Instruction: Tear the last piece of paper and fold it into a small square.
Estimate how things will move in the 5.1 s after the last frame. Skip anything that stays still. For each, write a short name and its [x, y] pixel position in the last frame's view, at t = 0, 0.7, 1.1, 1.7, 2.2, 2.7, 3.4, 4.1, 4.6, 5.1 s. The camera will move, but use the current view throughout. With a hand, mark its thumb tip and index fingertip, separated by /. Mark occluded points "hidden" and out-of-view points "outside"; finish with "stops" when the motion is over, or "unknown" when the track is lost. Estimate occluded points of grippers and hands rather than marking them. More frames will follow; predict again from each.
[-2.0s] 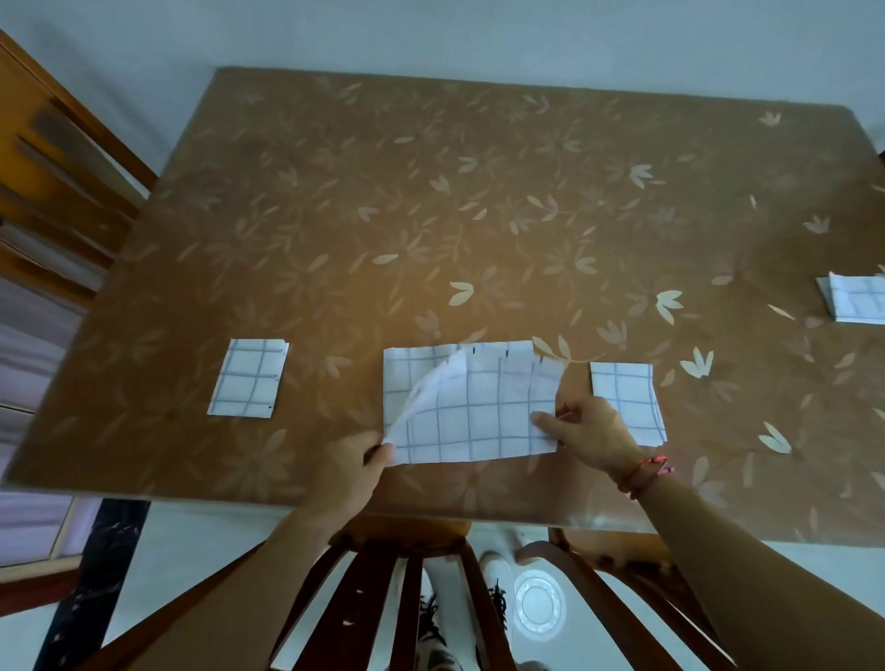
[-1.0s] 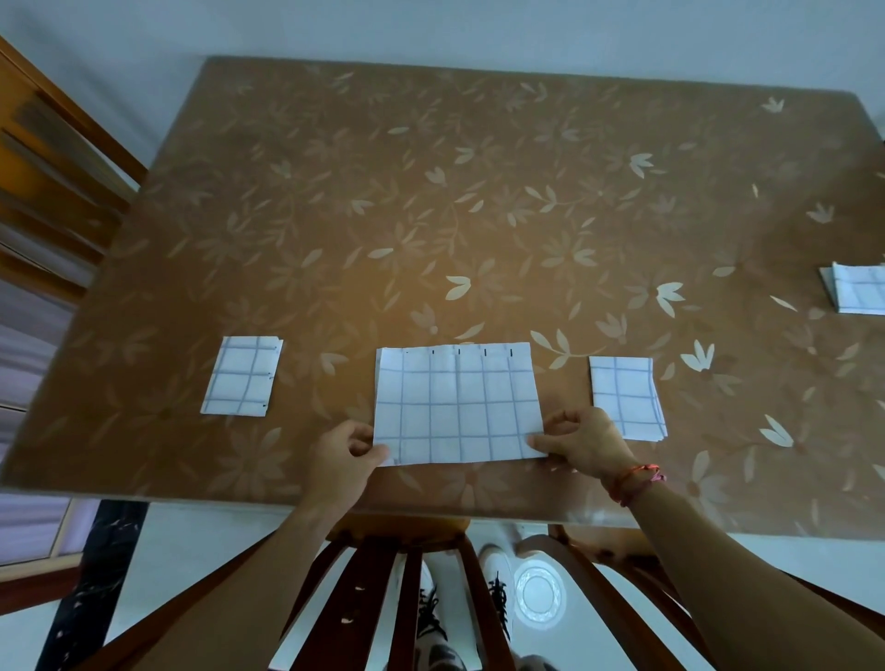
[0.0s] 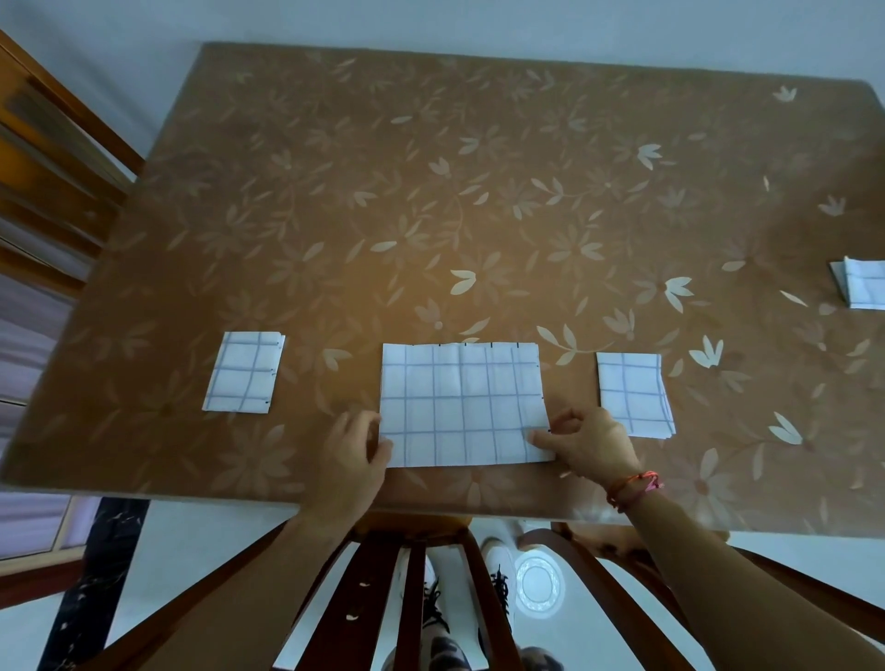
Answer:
white paper with blue grid: [463, 405] [463, 405] [462, 406] [462, 408] [463, 405] [464, 406] [484, 391] [482, 432] [463, 416] [458, 399]
left hand: [387, 435]/[383, 423] [432, 504]/[426, 455] [413, 512]/[392, 470] [460, 486]/[454, 446] [456, 488]/[459, 444] [455, 486]/[459, 443] [477, 468]/[463, 422] [418, 471]/[439, 448] [410, 464]/[414, 453] [404, 428]/[401, 409]
right hand: [527, 432]/[550, 430] [438, 520]/[452, 459] [502, 526]/[528, 472] [514, 508]/[533, 455] [550, 408]/[560, 420] [522, 393]/[537, 409] [528, 422]/[532, 426] [554, 483]/[551, 452] [520, 441]/[533, 443] [514, 406]/[523, 403]

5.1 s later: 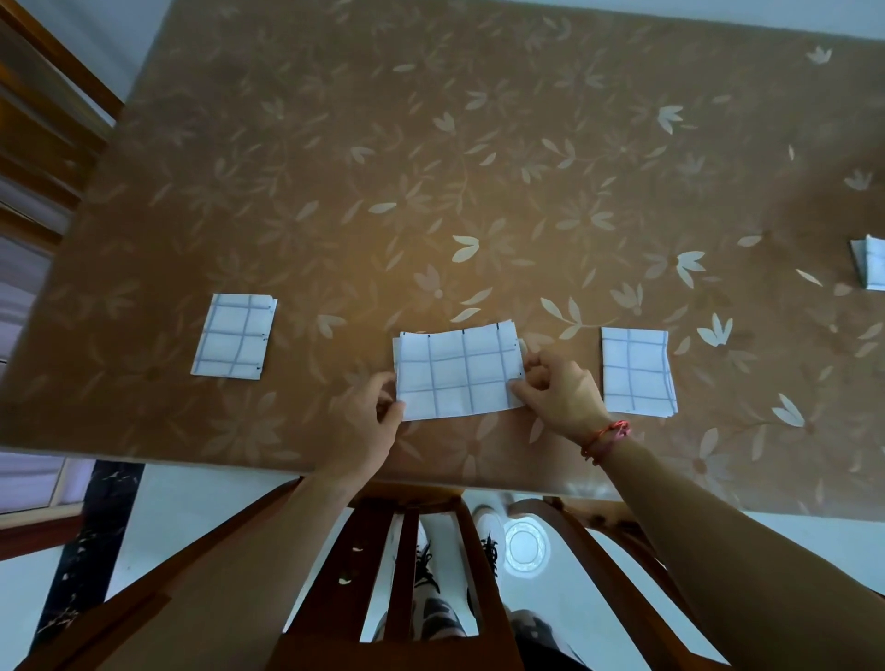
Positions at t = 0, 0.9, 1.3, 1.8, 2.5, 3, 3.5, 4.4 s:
white paper with blue grid: [458, 371] [460, 369] [453, 372] [456, 372] [455, 374] [457, 374] [469, 358] [483, 392]
left hand: [400, 398]/[398, 380] [406, 392]/[399, 352] [405, 397]/[394, 351] [406, 396]/[396, 348] [410, 396]/[397, 342] [411, 395]/[399, 341] [432, 414]/[434, 358] [433, 429]/[442, 409]
right hand: [515, 380]/[524, 377] [413, 389]/[413, 350] [421, 394]/[435, 343] [485, 386]/[508, 341] [471, 339]/[473, 332] [465, 333]/[460, 323] [510, 349]/[510, 351] [535, 429]/[512, 404]

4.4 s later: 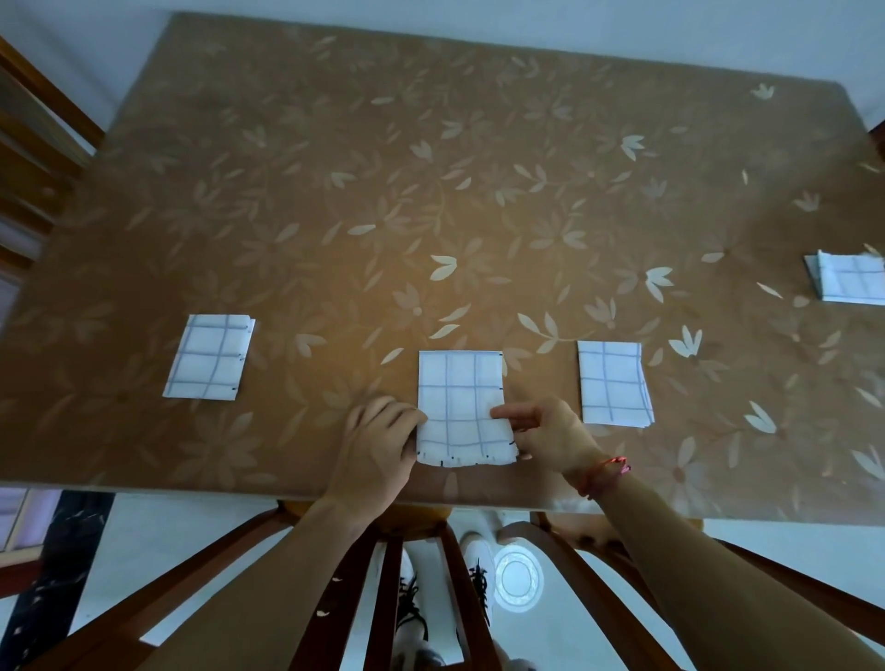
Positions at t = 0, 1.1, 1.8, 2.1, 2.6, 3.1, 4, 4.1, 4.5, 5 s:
white paper with blue grid: [463, 407] [460, 385] [465, 384] [464, 384] [453, 388] [460, 386] [451, 369] [450, 367] [372, 355] [37, 552]
left hand: [413, 446]/[422, 425] [423, 404]/[433, 374] [423, 401]/[420, 367] [422, 397]/[418, 366] [421, 401]/[420, 367] [424, 391]/[433, 349] unknown
right hand: [516, 442]/[492, 418] [490, 381]/[496, 391] [439, 391]/[436, 356] [432, 398]/[436, 360] [472, 399]/[484, 358] [474, 389]/[478, 343] unknown

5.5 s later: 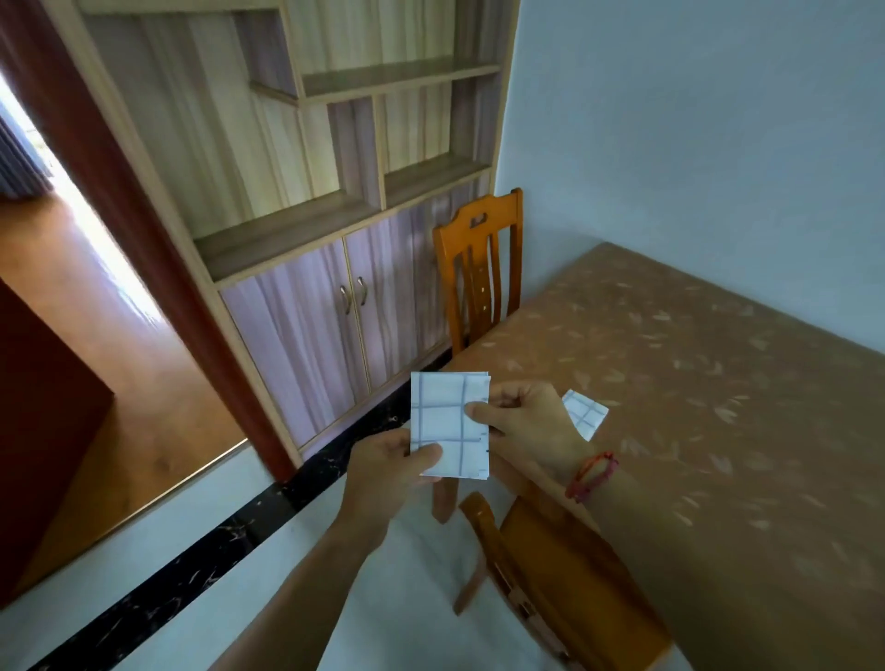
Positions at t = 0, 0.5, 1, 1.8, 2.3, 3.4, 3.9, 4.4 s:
white paper with blue grid: [449, 423] [380, 365] [435, 279] [542, 271] [570, 281] [623, 297] stops
left hand: [438, 448]/[443, 431] [361, 384]/[366, 375] [415, 279]/[419, 278] [535, 257]/[535, 259] [551, 270]/[553, 269] [606, 286]/[605, 283] [610, 288]/[608, 287] [612, 300]/[631, 288]
right hand: [471, 408]/[467, 407] [400, 355]/[398, 354] [451, 286]/[455, 292] [560, 271]/[562, 271] [588, 281]/[590, 286] [643, 304]/[643, 304] [648, 306]/[647, 310] [623, 294]/[631, 289]

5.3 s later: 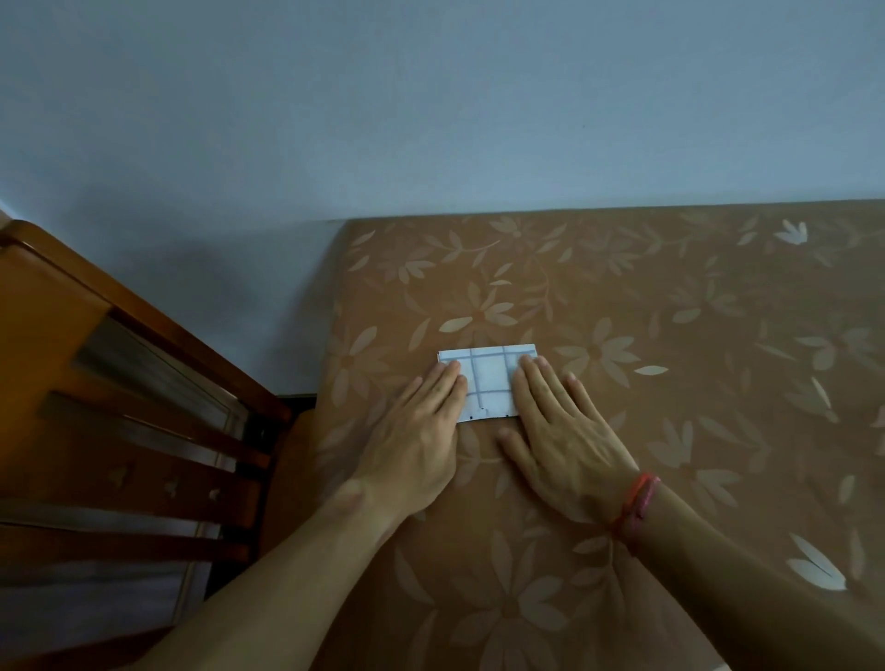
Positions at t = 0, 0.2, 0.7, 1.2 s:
left hand: [446, 412]/[462, 368] [449, 400]/[460, 359] [422, 377]/[432, 366] [429, 377]/[437, 365]
right hand: [506, 419]/[523, 375] [517, 447]/[530, 397] [555, 364]/[539, 376] [550, 368]/[524, 372]

